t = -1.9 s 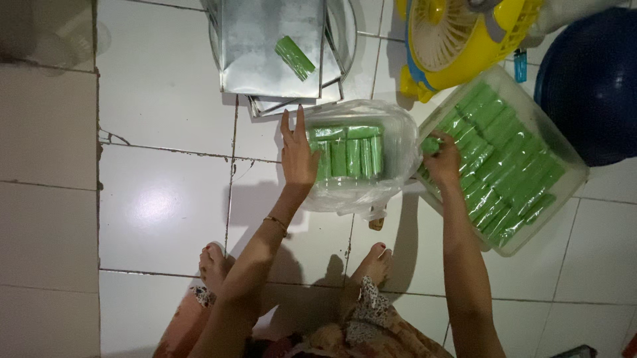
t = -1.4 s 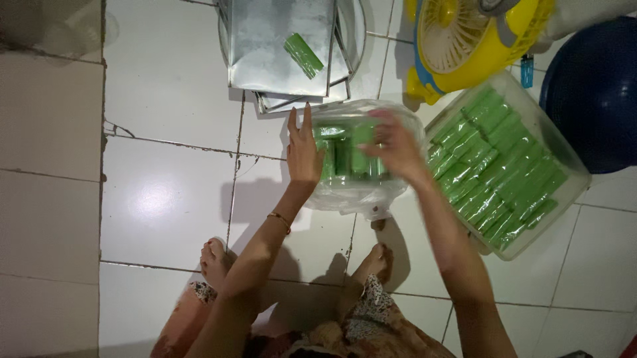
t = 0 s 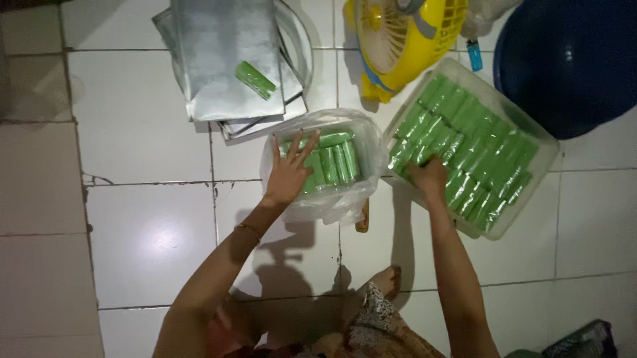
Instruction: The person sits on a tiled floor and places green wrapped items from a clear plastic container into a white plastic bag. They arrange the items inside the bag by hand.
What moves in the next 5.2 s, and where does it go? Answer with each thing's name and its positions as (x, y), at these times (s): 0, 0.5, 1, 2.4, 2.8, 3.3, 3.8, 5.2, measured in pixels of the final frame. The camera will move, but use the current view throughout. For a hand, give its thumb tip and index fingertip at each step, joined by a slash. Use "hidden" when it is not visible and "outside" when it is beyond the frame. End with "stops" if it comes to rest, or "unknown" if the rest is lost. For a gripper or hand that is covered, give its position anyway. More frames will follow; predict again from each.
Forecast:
green wrapped roll: (420, 159) (328, 161) (317, 170) (319, 171) (317, 176) hidden hidden hidden
left hand: (305, 173)/(304, 178) (302, 179)/(306, 182) (304, 180)/(319, 173) (295, 176)/(307, 172) (303, 173)/(317, 150) (308, 175)/(325, 157) (330, 169)/(328, 153) (320, 174)/(331, 160)
right hand: (411, 161)/(424, 163) (322, 172)/(334, 151) (323, 171)/(326, 161) (336, 172)/(343, 170) (334, 174)/(329, 147) (329, 175)/(337, 145) (362, 169)/(359, 159) (335, 168)/(345, 162)

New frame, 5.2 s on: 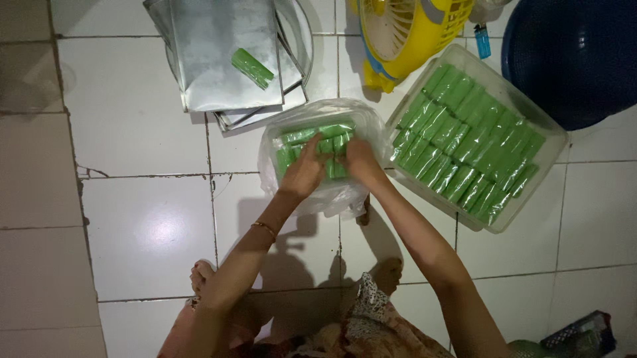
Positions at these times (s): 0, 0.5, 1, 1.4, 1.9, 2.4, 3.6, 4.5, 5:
green wrapped roll: hidden hidden (398, 142) (416, 158) (351, 159) (351, 159) hidden (351, 153) (348, 149)
left hand: (322, 167)/(333, 153) (318, 169)/(344, 153) (316, 170)/(343, 154) (317, 171)/(344, 156) (319, 174)/(342, 158) (293, 155)/(315, 135) (281, 149)/(298, 135) (283, 150)/(299, 139) (280, 152)/(297, 140)
right hand: (337, 161)/(348, 155) (410, 139)/(409, 142) (393, 135)/(412, 130) (422, 146)/(441, 133) (352, 157)/(362, 141) (367, 149)/(350, 129) (342, 162)/(343, 136) (351, 170)/(363, 156) (328, 166)/(365, 145)

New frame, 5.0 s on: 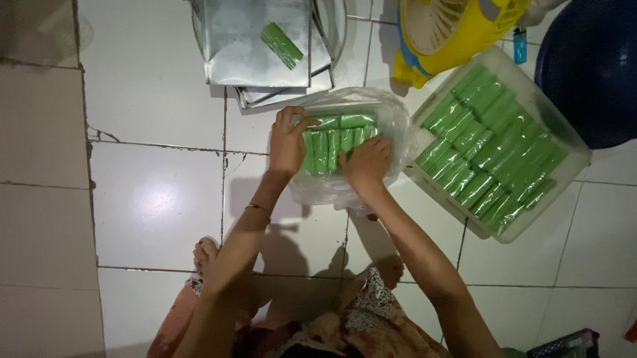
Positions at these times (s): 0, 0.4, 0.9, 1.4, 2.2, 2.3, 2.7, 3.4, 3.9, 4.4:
green wrapped roll: (320, 152) (320, 152) (320, 152) (314, 147) (315, 137) (316, 138) (319, 124) (322, 88) (321, 88) (320, 118)
green wrapped roll: (333, 150) (333, 150) (333, 150) (333, 150) (325, 135) (327, 136) (331, 124) (332, 119) (330, 119) (329, 140)
green wrapped roll: (346, 142) (346, 142) (345, 144) (340, 141) (342, 138) (344, 141) (345, 136) (363, 107) (359, 107) (351, 132)
green wrapped roll: (358, 138) (359, 138) (358, 139) (352, 135) (356, 136) (357, 136) (360, 136) (390, 104) (385, 104) (374, 124)
left hand: (298, 133)/(316, 124) (298, 135)/(316, 125) (299, 135)/(313, 125) (325, 177)/(305, 155) (329, 144)/(305, 140) (331, 145)/(309, 140) (336, 144)/(315, 115) (350, 110)/(336, 75) (348, 110)/(338, 75) (339, 134)/(326, 111)
right hand: (342, 154)/(382, 136) (338, 158)/(379, 134) (333, 157)/(358, 145) (325, 153)/(357, 134) (335, 142)/(346, 139) (337, 143)/(342, 138) (347, 129)/(340, 129) (377, 100)/(383, 91) (374, 99)/(368, 90) (359, 124)/(369, 119)

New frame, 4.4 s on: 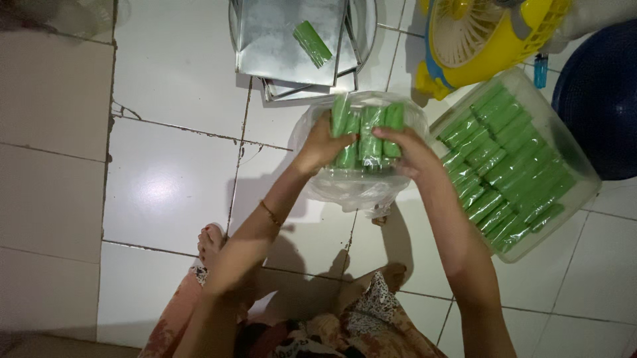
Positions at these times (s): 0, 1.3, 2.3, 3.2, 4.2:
green wrapped roll: (339, 119) (325, 138) (316, 148) hidden (317, 148)
green wrapped roll: (349, 140) (338, 138) (336, 142) (340, 140) (330, 146)
green wrapped roll: (371, 134) (381, 143) (376, 144) (371, 145) (372, 150)
green wrapped roll: (394, 129) (403, 141) (397, 142) (386, 138) (389, 140)
left hand: (356, 137)/(344, 114) (334, 151)/(321, 139) (333, 157)/(328, 144) (343, 162)/(355, 142) (360, 156)/(375, 125)
right hand: (377, 129)/(385, 125) (387, 142)/(388, 135) (378, 146)/(387, 136) (368, 154)/(375, 136) (390, 153)/(399, 139)

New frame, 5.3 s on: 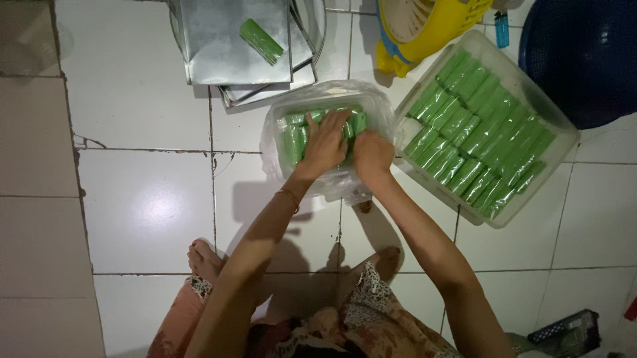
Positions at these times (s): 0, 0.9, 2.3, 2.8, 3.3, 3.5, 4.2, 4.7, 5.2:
green wrapped roll: (356, 127) (351, 145) (351, 145) (351, 145) (351, 145) (351, 145) (351, 145) hidden hidden
green wrapped roll: (421, 143) (416, 150) (328, 144) (320, 150) stops
green wrapped roll: hidden hidden hidden (427, 155) (427, 155) (424, 155) (427, 155) (298, 118) (295, 118)
left hand: (340, 142)/(349, 110) (331, 139)/(348, 122) (291, 134)/(305, 120) (301, 130)/(300, 113) (306, 133)/(318, 121) (276, 119)/(287, 105) (282, 122)/(271, 100) stops
right hand: (366, 143)/(366, 144) (419, 137)/(430, 152) (326, 154)/(336, 143) (336, 150)/(320, 123) (450, 124)/(449, 124) (427, 148)/(438, 153) (424, 147)/(434, 151) (316, 131)/(311, 109) (308, 129)/(298, 115)

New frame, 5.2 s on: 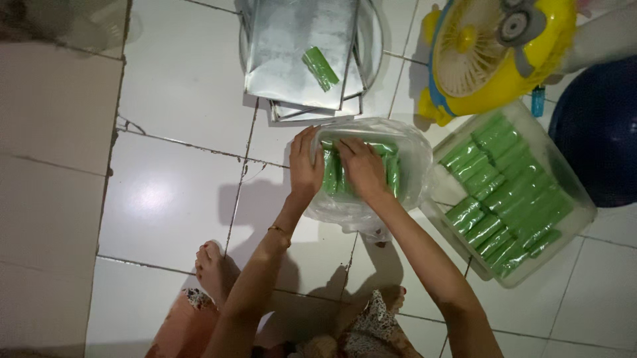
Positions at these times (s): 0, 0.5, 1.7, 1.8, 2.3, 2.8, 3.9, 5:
green wrapped roll: (335, 145) (349, 147) stops
green wrapped roll: (458, 154) (458, 154) (377, 153) (373, 150) (391, 154) stops
green wrapped roll: hidden hidden (469, 211) (469, 211) (460, 211) (461, 213) (333, 168) (336, 169)
left hand: (319, 147)/(318, 127) (332, 155)/(338, 133) (319, 154)/(326, 134) (318, 155)/(326, 134) (316, 157)/(330, 134) (320, 157)/(335, 138) (335, 172)/(337, 138) (337, 173)/(341, 148)
right hand: (345, 157)/(338, 143) (470, 155)/(471, 150) (380, 168)/(380, 145) (386, 156)/(378, 137) (469, 208)/(475, 214) (450, 199)/(457, 206) (442, 179)/(438, 170) (437, 171)/(439, 164)

